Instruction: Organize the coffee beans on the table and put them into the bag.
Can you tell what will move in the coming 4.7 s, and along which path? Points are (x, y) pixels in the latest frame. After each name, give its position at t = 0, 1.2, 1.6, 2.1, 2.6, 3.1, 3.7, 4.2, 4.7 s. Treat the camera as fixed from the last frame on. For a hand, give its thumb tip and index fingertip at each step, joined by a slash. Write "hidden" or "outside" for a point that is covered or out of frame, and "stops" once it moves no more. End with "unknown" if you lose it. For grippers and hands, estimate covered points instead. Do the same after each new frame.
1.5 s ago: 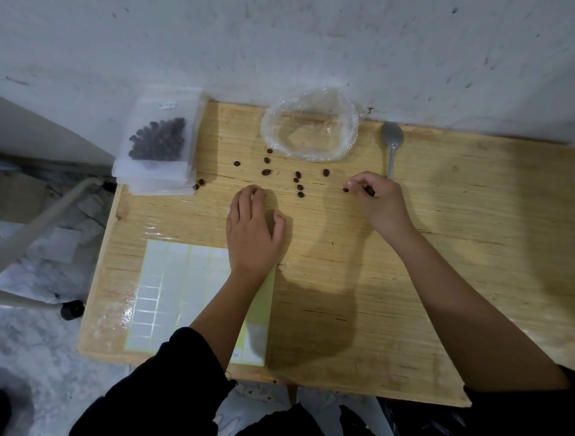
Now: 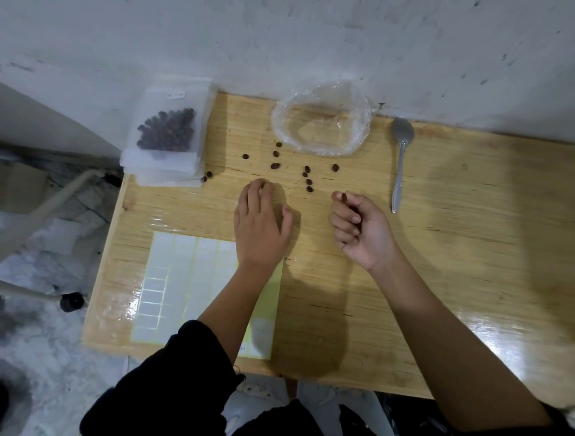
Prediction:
handful of coffee beans: (356, 216) hidden hidden (345, 199) (331, 221) (333, 220) (336, 219) hidden hidden
dark coffee bean: (335, 167) (335, 167) (334, 176) (332, 187) hidden hidden hidden hidden hidden
right hand: (340, 197)/(342, 202) (350, 177)/(340, 192) (335, 163)/(339, 160) (333, 179)/(335, 191) (323, 192)/(319, 206) (308, 185)/(317, 185) (329, 206)/(328, 208) (315, 178)/(316, 183) (309, 175)/(314, 180)

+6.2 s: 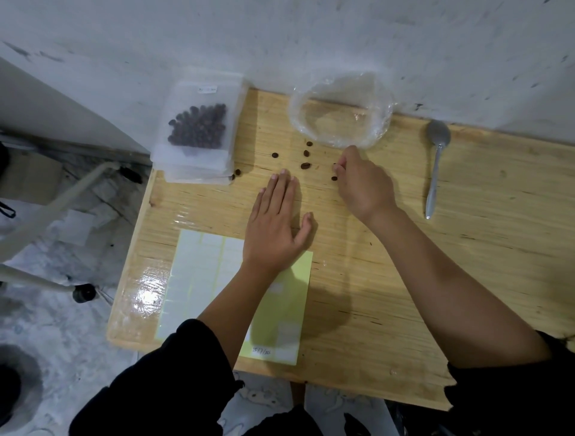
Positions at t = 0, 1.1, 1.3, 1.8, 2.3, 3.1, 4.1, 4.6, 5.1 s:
handful of coffee beans: hidden hidden hidden hidden (334, 209) (320, 230) hidden hidden (306, 195)
dark coffee bean: (334, 178) (334, 178) (334, 178) (330, 188) (325, 198) hidden hidden hidden hidden
left hand: (307, 212)/(289, 176) (291, 224)/(272, 189) (290, 224)/(271, 191) (291, 224)/(271, 191) (290, 223)/(272, 192) (276, 228)/(268, 198) stops
right hand: (338, 161)/(342, 164) (345, 169)/(341, 183) (341, 167)/(344, 178) (323, 173)/(332, 170) (326, 194)/(327, 206) (315, 198)/(304, 208) (305, 164)/(307, 160) (276, 153)/(276, 161) (300, 179)/(298, 181)

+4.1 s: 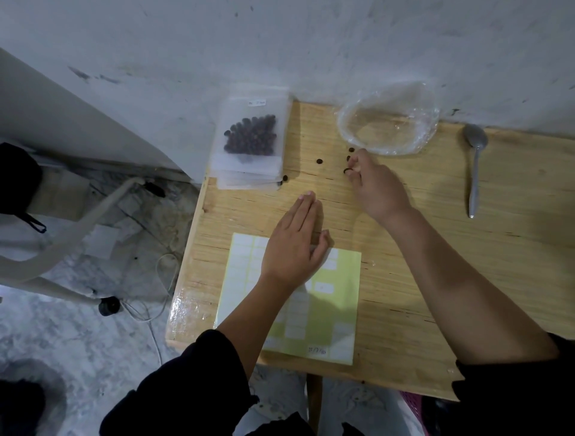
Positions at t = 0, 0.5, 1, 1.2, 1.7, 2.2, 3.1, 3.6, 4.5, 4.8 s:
handful of coffee beans: hidden hidden (359, 196) (367, 197) (374, 197) (387, 203) (385, 217) (385, 225) hidden hidden
left hand: (324, 229)/(315, 200) (325, 230)/(314, 201) (325, 230)/(315, 200) (325, 230)/(315, 200) (325, 230)/(315, 200) (324, 230)/(315, 201) (324, 230)/(314, 200) (324, 230)/(314, 201) (324, 229)/(308, 195) (325, 229)/(299, 196)
right hand: (350, 168)/(351, 165) (324, 158)/(324, 166) (352, 181)/(352, 182) (356, 169)/(360, 185) (362, 176)/(355, 179) (378, 191)/(373, 185) (363, 205)/(367, 207) (374, 203)/(376, 215) (343, 152)/(335, 163) (354, 150)/(356, 152)

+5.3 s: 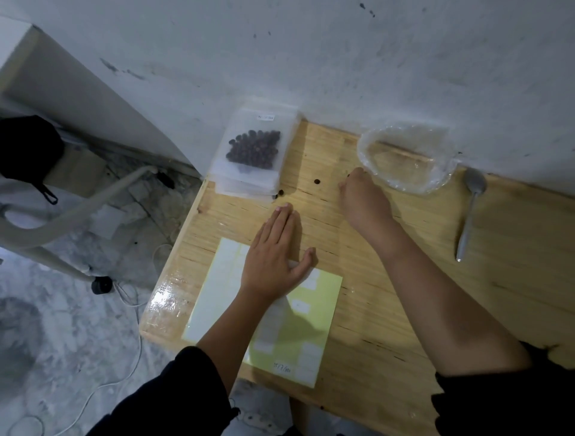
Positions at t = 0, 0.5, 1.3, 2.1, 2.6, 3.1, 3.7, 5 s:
handful of coffee beans: hidden (353, 230) hidden hidden (322, 244) (320, 253) hidden (314, 268)
dark coffee bean: hidden hidden hidden (296, 204) (285, 236) (285, 236) hidden hidden
left hand: (311, 246)/(290, 212) (310, 246)/(291, 212) (272, 245)/(247, 214) (272, 245)/(246, 215) (271, 246)/(247, 215) (271, 246)/(247, 214) (252, 251)/(241, 218) (259, 237)/(246, 212)
right hand: (345, 180)/(352, 181) (342, 208)/(343, 215) (281, 190)/(282, 185) (299, 194)/(297, 202) (309, 225)/(310, 228) (314, 220)/(309, 238) (278, 248)/(284, 249) (307, 253)/(308, 255)

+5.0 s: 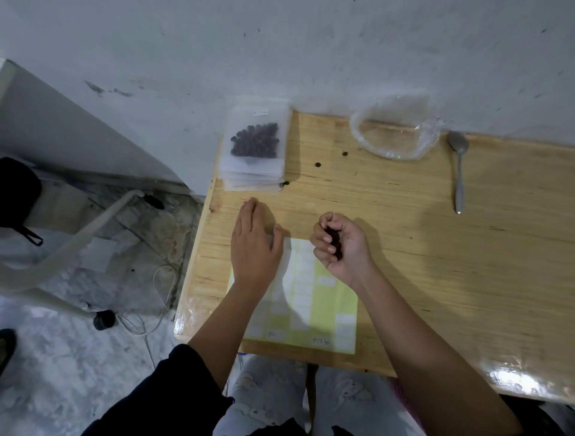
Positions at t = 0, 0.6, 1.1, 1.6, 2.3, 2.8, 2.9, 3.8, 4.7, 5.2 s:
handful of coffee beans: (334, 241) hidden hidden (309, 183) (318, 208) (324, 228) (326, 228) hidden hidden (331, 228)
dark coffee bean: (281, 184) (281, 184) (281, 184) (281, 184) (281, 184) (281, 184) (281, 184) (276, 192) (287, 197) (316, 207)
right hand: (325, 229)/(328, 229) (303, 176)/(296, 190) (286, 179)/(284, 175) (294, 180)/(295, 183) (296, 184)/(299, 186) (313, 216)/(312, 218) (317, 216)/(317, 217) (278, 187)/(284, 186) (295, 197)/(296, 186) (315, 213)/(320, 214)

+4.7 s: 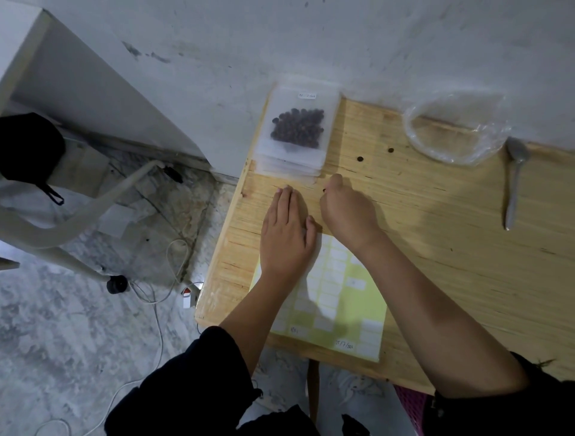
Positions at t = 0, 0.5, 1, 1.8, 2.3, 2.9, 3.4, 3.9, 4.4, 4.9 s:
handful of coffee beans: hidden (371, 229) (391, 234) hidden hidden (397, 224) (399, 223) (393, 225) (386, 227) (380, 229)
dark coffee bean: (360, 158) (360, 158) (360, 158) hidden hidden (386, 201) (367, 192) hidden hidden hidden
dark coffee bean: (324, 191) (356, 205) hidden hidden hidden hidden hidden hidden hidden hidden
right hand: (333, 191)/(334, 179) (354, 211)/(361, 213) (383, 208)/(383, 219) (359, 154)/(365, 152) (362, 156)/(366, 159) (391, 203)/(381, 203) (394, 192)/(390, 202) (358, 180)/(365, 180) (361, 190)/(363, 176) (365, 207)/(373, 213)

